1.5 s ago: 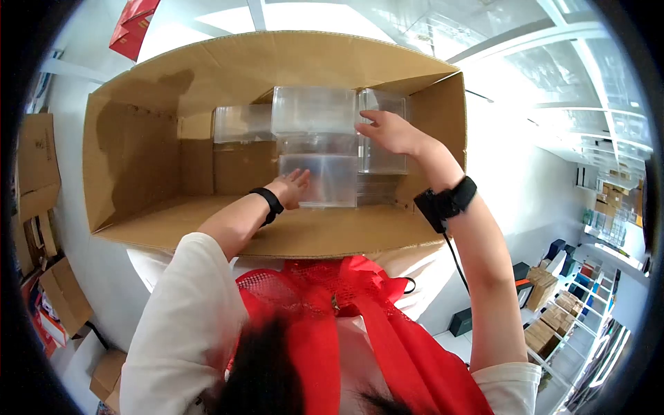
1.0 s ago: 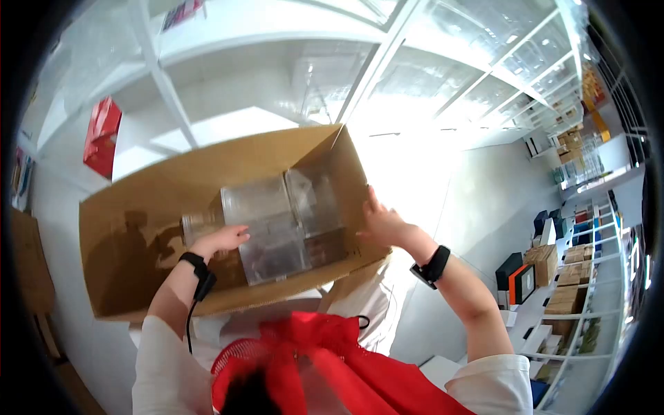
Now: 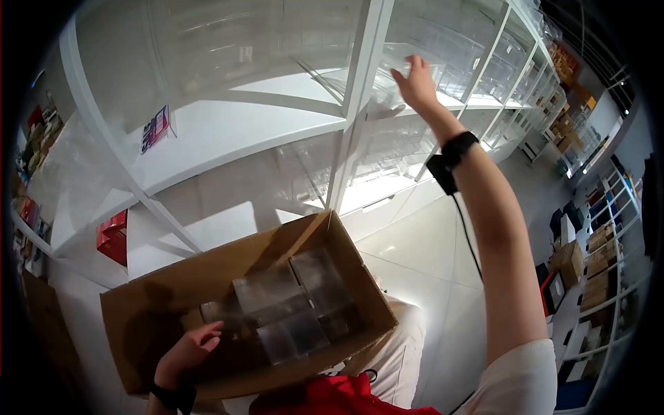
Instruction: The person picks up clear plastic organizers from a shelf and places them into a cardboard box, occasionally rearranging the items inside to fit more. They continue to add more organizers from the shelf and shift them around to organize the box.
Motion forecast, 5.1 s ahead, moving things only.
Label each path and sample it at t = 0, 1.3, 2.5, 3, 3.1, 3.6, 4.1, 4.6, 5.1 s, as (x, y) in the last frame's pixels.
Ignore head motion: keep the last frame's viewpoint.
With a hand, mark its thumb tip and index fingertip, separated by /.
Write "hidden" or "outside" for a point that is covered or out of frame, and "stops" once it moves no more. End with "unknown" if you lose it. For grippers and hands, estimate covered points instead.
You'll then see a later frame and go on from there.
clear plastic organizer: (403, 77) (284, 347) (220, 323) (226, 326) (225, 325) (229, 320) (234, 327) (222, 313) (226, 316)
left hand: (217, 341)/(220, 325) (211, 348)/(216, 287) (212, 313)/(214, 302) (218, 305)/(217, 302) (216, 305)/(213, 302) (207, 351)/(217, 354) (221, 350)/(227, 350) (206, 325)/(209, 323) (227, 350)/(220, 348)
right hand: (394, 71)/(409, 60) (352, 372)/(354, 292) (322, 369)/(303, 361) (321, 368)/(302, 363) (323, 369)/(304, 364) (332, 373)/(304, 363) stops

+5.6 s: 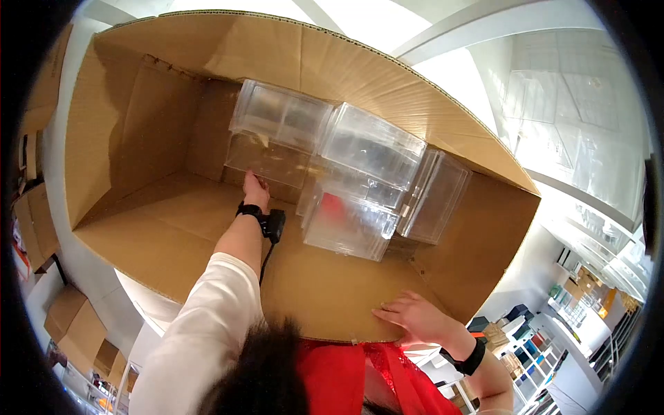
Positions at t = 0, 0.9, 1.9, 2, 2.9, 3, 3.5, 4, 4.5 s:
clear plastic organizer: (279, 127) (281, 120) stops
large cardboard box: (288, 178) (288, 178) (288, 178) (288, 178) (321, 173) (320, 172) (311, 171) (310, 170) (276, 184)
left hand: (247, 169)/(255, 170) (267, 139)/(259, 141) (274, 130)/(267, 110) (289, 137)/(285, 125) (281, 332)/(301, 318) (280, 328)/(301, 315) (276, 325)/(300, 314) (278, 325)/(301, 313) (286, 329)/(292, 318)
right hand: (397, 344)/(375, 311) (396, 344)/(377, 313) (394, 341)/(384, 312) (392, 343)/(386, 315) (382, 348)/(373, 318) (381, 347)/(373, 317) (381, 344)/(372, 315) (382, 345)/(372, 318) (356, 314)/(341, 288)

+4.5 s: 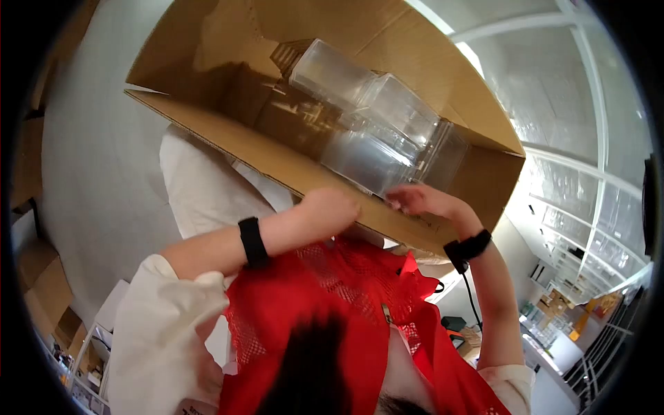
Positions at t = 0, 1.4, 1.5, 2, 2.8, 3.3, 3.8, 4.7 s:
large cardboard box: (327, 116) (296, 125) (298, 127) (302, 126) (318, 124) (323, 127) (315, 125) (300, 136)
left hand: (339, 223)/(347, 212) (351, 222)/(353, 206) (356, 221)/(354, 204) (359, 220)/(353, 208) (365, 237)/(363, 228) (372, 248)/(370, 238) (367, 243)/(371, 225) (353, 236)/(356, 214)
right hand: (405, 212)/(387, 195) (334, 170)/(335, 161) (327, 165)/(329, 158) (321, 156)/(327, 150) (360, 110)/(361, 95) (372, 108)/(369, 101) (348, 134)/(355, 123) (303, 110)/(317, 102)

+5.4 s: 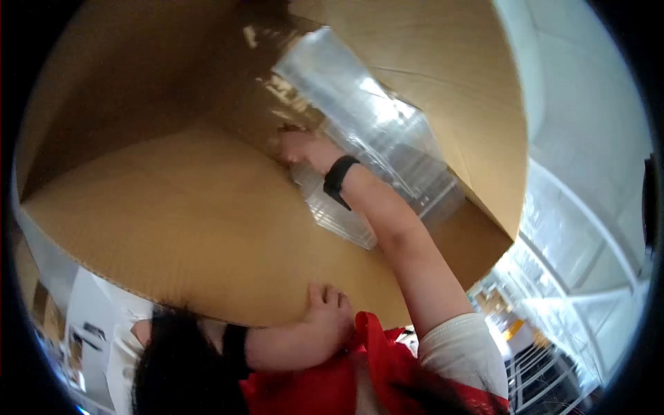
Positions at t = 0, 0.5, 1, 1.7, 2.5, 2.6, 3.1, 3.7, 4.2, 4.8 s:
large cardboard box: (285, 156) (323, 160) stops
left hand: (338, 328)/(336, 309) (326, 325)/(351, 310) (387, 275)/(383, 268) (394, 244)/(392, 235) (376, 232)/(386, 219) (374, 231)/(384, 218) (372, 227)/(386, 218) (400, 230)/(388, 208) (433, 248)/(432, 224) (551, 193)/(542, 170)
right hand: (282, 150)/(287, 137) (428, 225)/(429, 206) (409, 231)/(426, 208) (406, 221)/(440, 212) (413, 211)/(420, 217) (426, 228)/(421, 226) (384, 259)/(384, 239) (501, 288)/(498, 273) (468, 283)/(484, 274) (466, 279)/(485, 268)

